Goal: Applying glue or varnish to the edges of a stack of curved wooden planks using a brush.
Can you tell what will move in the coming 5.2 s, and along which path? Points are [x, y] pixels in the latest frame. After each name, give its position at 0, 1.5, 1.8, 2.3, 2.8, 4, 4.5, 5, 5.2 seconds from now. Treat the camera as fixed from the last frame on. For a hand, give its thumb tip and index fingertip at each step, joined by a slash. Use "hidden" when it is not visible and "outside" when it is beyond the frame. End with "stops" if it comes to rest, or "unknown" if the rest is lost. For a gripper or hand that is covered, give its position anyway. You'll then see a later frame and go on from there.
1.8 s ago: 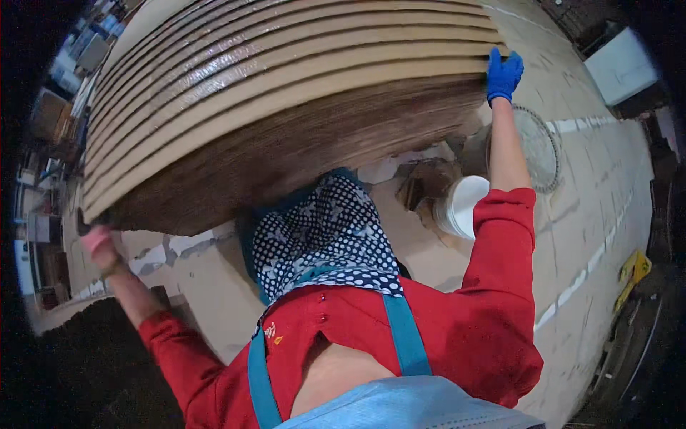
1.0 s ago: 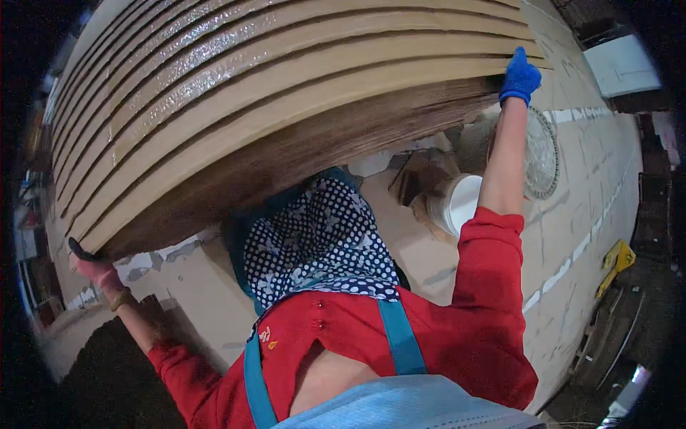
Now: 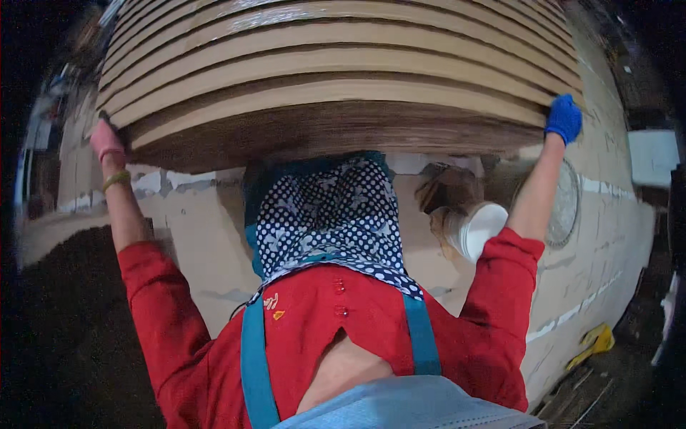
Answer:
fanned bunch of brown sheets: [338, 32] [305, 28] [356, 21] [372, 16] [375, 25] [339, 23] [309, 19] [301, 13] [307, 9]
left hand: [104, 119]/[109, 125] [104, 132]/[103, 134] [104, 141]/[100, 139] [85, 136]/[78, 127] [111, 139]/[100, 126] [103, 126]/[106, 127] [105, 120]/[110, 127] [95, 108]/[104, 117] [98, 110]/[106, 121]
right hand: [562, 97]/[562, 102] [582, 134]/[582, 130] [563, 119]/[577, 115] [575, 122]/[584, 127] [587, 113]/[575, 113] [572, 97]/[569, 104] [575, 97]/[574, 108] [583, 96]/[590, 90] [580, 98]/[584, 97]

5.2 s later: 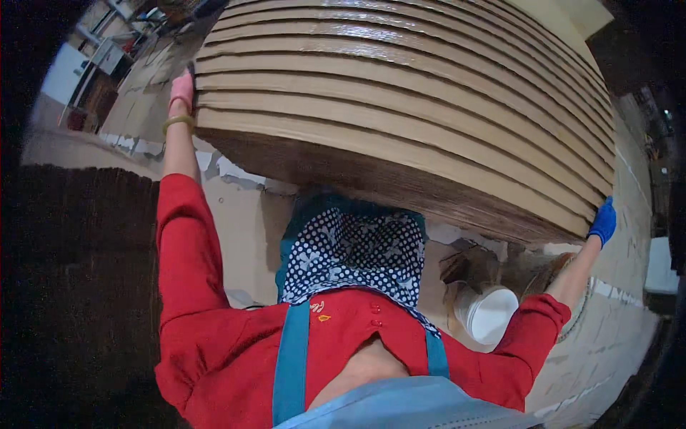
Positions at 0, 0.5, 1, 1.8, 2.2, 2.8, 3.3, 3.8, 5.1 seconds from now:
wide wooden-handled brush: [454, 267] [454, 267] [454, 267] [454, 267] [450, 271] [500, 319] [482, 306] [500, 335] [554, 285]
fanned bunch of brown sheets: [407, 70] [455, 79] [459, 73] [424, 75] stops
left hand: [187, 65]/[187, 80] [174, 60]/[184, 58] [171, 64]/[174, 62] [196, 42]/[184, 54] [205, 46]/[191, 61] [197, 44]/[183, 58] [195, 44]/[181, 57] [198, 43]/[184, 55] [218, 27]/[202, 39]
right hand: [603, 201]/[607, 201] [605, 201]/[602, 205] [608, 201]/[605, 206] [442, 279]/[447, 276] [455, 269]/[459, 270] [500, 324]/[501, 321] [485, 306]/[486, 307] [498, 348]/[498, 338] [531, 300]/[542, 287]

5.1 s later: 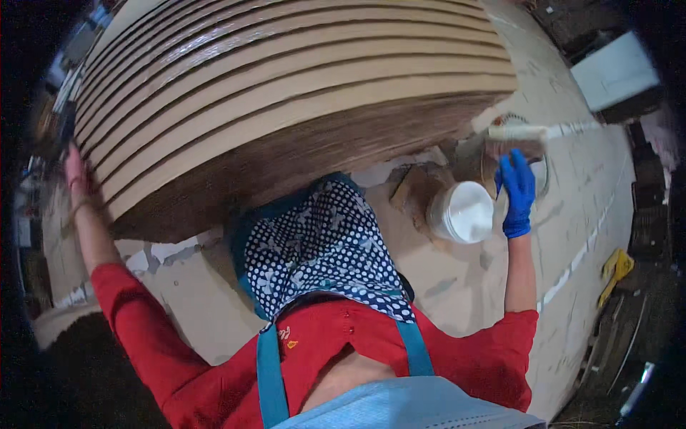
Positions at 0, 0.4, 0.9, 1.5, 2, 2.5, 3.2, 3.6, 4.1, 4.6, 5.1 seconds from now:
wide wooden-handled brush: [514, 150] [380, 29] [398, 42] [339, 16] [236, 17] [197, 72] [174, 10] [184, 127] [202, 171] [244, 54] [290, 13]
left hand: [73, 139]/[69, 159] [80, 135]/[73, 152] [79, 136]/[72, 149] [83, 134]/[75, 151] [89, 129]/[81, 145] [86, 127]/[80, 142] [86, 127]/[81, 143] [81, 132]/[79, 147] [95, 132]/[85, 140] [84, 132]/[80, 142] [82, 136]/[75, 148]
right hand: [502, 179]/[504, 160] [371, 13]/[359, 16] [393, 36]/[390, 37] [322, 11]/[322, 11] [203, 14]/[233, 13] [155, 77]/[178, 74] [147, 8]/[171, 3] [151, 142]/[161, 133] [174, 169]/[177, 160] [206, 54]/[220, 51] outside

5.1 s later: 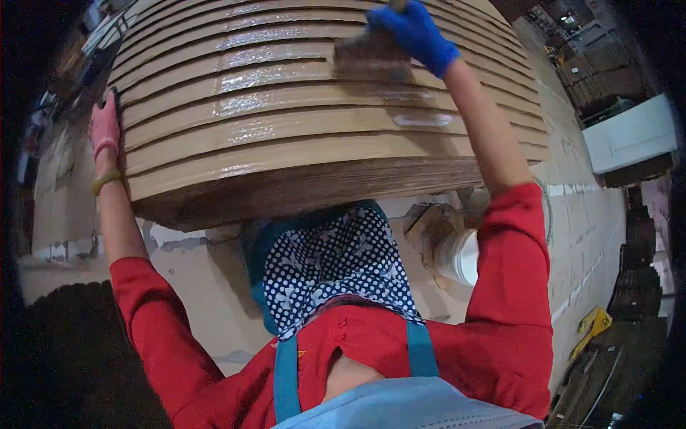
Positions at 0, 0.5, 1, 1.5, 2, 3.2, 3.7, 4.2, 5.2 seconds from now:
wide wooden-handled brush: [379, 45] [452, 59] [357, 22] [496, 54] [487, 78] [473, 94] [481, 53] [494, 57] [458, 149]
left hand: [111, 91]/[98, 102] [107, 94]/[97, 104] [105, 93]/[93, 102] [102, 94]/[90, 105] [96, 97]/[88, 106] [96, 98]/[89, 110] [94, 97]/[86, 107] [94, 95]/[87, 107] [104, 88]/[94, 96]
right hand: [368, 15]/[371, 26] [456, 42]/[451, 45] outside/[366, 2] [508, 36]/[499, 38] [498, 62]/[490, 64] [469, 75]/[462, 75] [494, 43]/[491, 49] [513, 49]/[511, 57] [455, 139]/[454, 140]

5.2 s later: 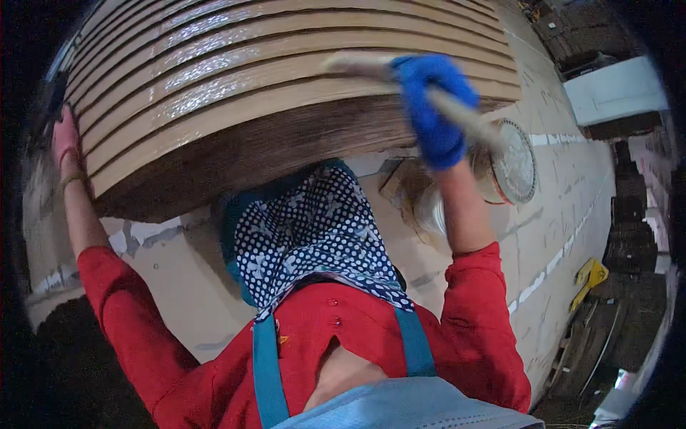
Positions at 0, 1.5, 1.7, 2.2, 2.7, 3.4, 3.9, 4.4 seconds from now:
wide wooden-handled brush: [402, 84] outside [214, 42] outside [187, 113] [338, 48] [477, 64] [476, 37]
left hand: [66, 103]/[59, 113] [72, 102]/[63, 116] [71, 104]/[62, 118] [71, 107]/[66, 118] [72, 109]/[70, 118] [68, 108]/[62, 122] [59, 115]/[53, 130] [58, 119]/[51, 134]
right hand: [398, 74]/[397, 75] outside [212, 49]/[215, 33] outside [167, 117]/[172, 111] [342, 55]/[338, 45] [489, 63]/[479, 62] [486, 45]/[480, 34]

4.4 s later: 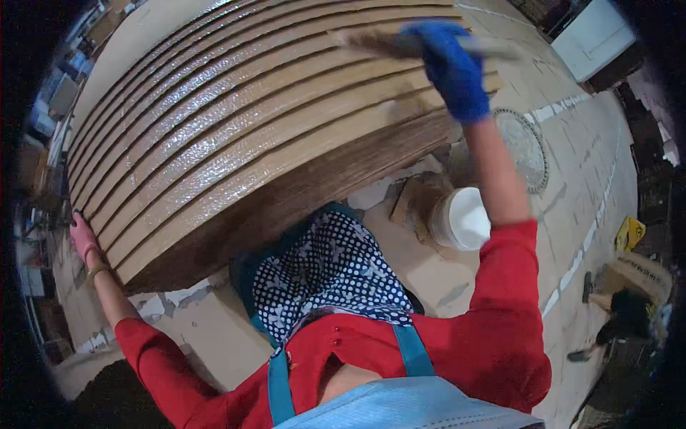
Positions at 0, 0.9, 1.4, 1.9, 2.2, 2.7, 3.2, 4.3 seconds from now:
wide wooden-handled brush: [407, 46] [346, 5] [326, 79] [411, 132] [279, 162] [235, 251] [419, 225] [415, 215]
left hand: [76, 211]/[73, 222] [78, 208]/[74, 216] [79, 205]/[78, 214] [79, 203]/[75, 208] [81, 204]/[78, 214] [82, 203]/[78, 214] [89, 233]/[88, 239] [84, 283]/[82, 276]
right hand: [421, 50]/[410, 40] outside [334, 63]/[330, 63] [430, 107]/[421, 109] [292, 153]/[296, 155] [238, 250]/[231, 250] [423, 220]/[426, 218] [429, 193]/[419, 192]

